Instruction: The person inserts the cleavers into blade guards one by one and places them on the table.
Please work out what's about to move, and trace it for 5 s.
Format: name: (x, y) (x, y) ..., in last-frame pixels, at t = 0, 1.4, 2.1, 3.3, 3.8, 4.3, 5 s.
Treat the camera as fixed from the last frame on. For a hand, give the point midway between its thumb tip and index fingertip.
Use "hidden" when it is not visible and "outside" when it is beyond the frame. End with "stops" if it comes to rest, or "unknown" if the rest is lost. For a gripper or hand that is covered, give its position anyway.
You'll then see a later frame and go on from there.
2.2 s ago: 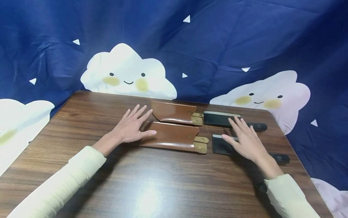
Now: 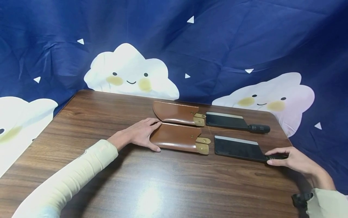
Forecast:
rectangular brown leather blade guard: (176, 137) (171, 130) (168, 126) (168, 127) stops
black cleaver with silver edge: (246, 150) (241, 142) (236, 137) (225, 135) (222, 136) (218, 136) (216, 135)
left hand: (165, 135) (161, 128) (158, 125) (159, 126) (160, 126) stops
right hand: (269, 158) (266, 151) (262, 147) (249, 143) (243, 142) (238, 142) (234, 140)

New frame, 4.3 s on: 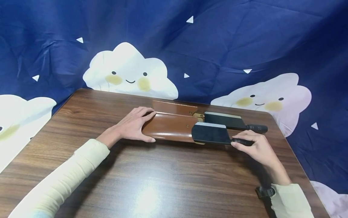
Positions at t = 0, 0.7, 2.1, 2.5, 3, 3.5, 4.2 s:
rectangular brown leather blade guard: (168, 127) (169, 127) (172, 127) (173, 127) (175, 127) (176, 126) (179, 127)
black cleaver with silver edge: (216, 134) (213, 134) (207, 135) (205, 135) (206, 135) (207, 135) (210, 136)
left hand: (160, 125) (161, 125) (164, 126) (165, 126) (167, 125) (168, 124) (170, 125)
right hand: (236, 141) (232, 140) (218, 138) (214, 137) (213, 137) (212, 136) (208, 136)

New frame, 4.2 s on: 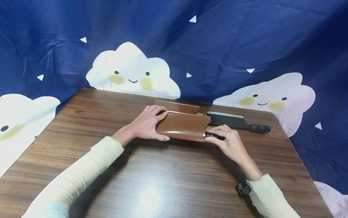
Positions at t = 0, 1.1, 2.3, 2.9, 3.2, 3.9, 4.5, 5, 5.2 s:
rectangular brown leather blade guard: (181, 127) (182, 132) (181, 142) stops
black cleaver with silver edge: (212, 136) (214, 140) (213, 149) (212, 149) (214, 154) stops
left hand: (173, 125) (174, 131) (173, 141) (173, 140) (174, 134) (174, 117) (175, 110) stops
right hand: (211, 135) (211, 141) (208, 150) (208, 150) (214, 146) (232, 128) (242, 121) (249, 121) (249, 123)

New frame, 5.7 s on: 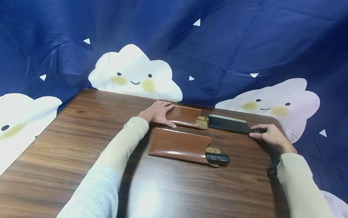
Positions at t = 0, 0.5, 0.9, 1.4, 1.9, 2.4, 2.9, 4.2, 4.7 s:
black cleaver with silver edge: (235, 125) (236, 126) (236, 123) (237, 121) (232, 122) (227, 123) (223, 125) (216, 127) (213, 125)
left hand: (179, 115) (179, 116) (177, 114) (176, 113) (177, 113) (173, 115) (172, 118) (175, 119) (176, 119)
right hand: (254, 131) (254, 132) (255, 130) (255, 129) (252, 130) (248, 131) (243, 132) (228, 132) (223, 131)

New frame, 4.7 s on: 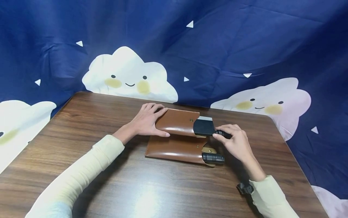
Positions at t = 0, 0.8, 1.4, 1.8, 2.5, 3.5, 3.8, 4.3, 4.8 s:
left hand: (172, 121) (175, 122) (174, 121) (173, 121) (175, 120) (179, 116) (179, 116) stops
right hand: (218, 131) (214, 131) (214, 131) (213, 130) (210, 127) (212, 122) (211, 122) (209, 124) (209, 125)

